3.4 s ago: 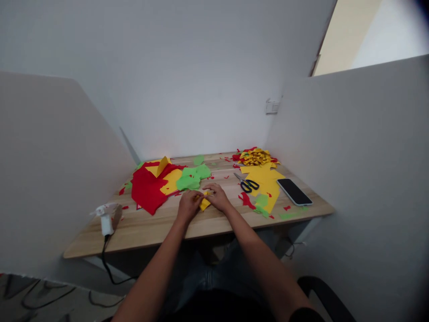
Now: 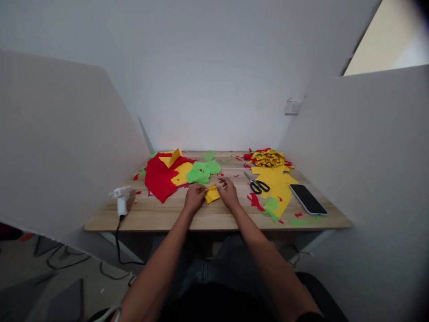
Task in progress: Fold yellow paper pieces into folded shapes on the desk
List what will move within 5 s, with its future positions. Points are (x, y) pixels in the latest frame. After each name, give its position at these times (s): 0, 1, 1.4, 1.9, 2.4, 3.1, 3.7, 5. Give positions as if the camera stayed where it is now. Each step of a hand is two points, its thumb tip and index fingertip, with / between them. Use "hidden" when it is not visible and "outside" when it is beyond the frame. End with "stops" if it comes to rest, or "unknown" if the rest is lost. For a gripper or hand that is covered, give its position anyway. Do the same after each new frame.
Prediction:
right hand: (218, 187)/(217, 180) (213, 191)/(210, 189) (214, 191)/(210, 188) (213, 191)/(210, 189) (214, 191)/(211, 188) (215, 187)/(214, 189) (216, 188)/(213, 186) (222, 188)/(218, 184)

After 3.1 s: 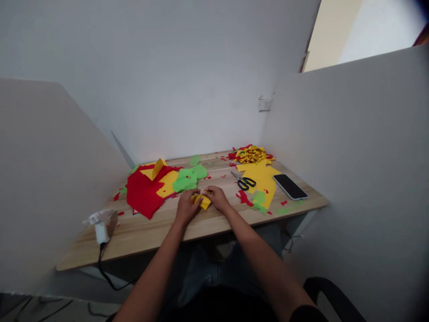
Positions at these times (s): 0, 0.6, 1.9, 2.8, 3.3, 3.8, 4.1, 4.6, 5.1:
right hand: (203, 192)/(203, 195) (204, 193)/(201, 192) (210, 192)/(206, 188) (206, 198)/(205, 182) (206, 198)/(200, 193) stops

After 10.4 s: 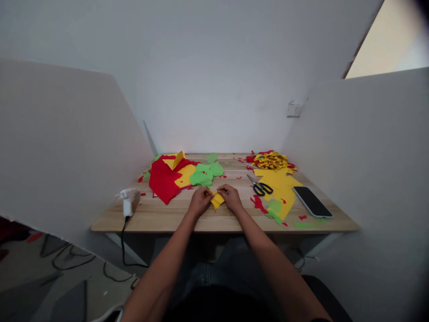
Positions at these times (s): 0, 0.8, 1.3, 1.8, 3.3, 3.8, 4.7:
small folded yellow paper: (217, 199) (217, 203) (217, 203) (214, 194) stops
left hand: (212, 195)/(211, 195) (216, 195)/(216, 195) (216, 196)/(215, 197) (212, 189)/(209, 193) (209, 189)/(209, 186) (208, 192)/(209, 184) (214, 194)/(213, 194)

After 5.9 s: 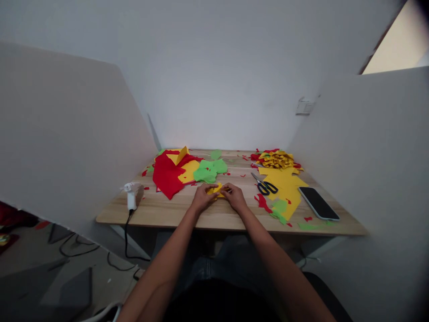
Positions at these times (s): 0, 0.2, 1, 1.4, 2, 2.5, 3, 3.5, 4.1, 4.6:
left hand: (218, 193)/(217, 187) (217, 194)/(218, 189) (218, 192)/(217, 190) (218, 192)/(217, 193) (212, 186)/(212, 187) (215, 189)/(215, 190) (213, 187)/(212, 188) (214, 188)/(214, 189) stops

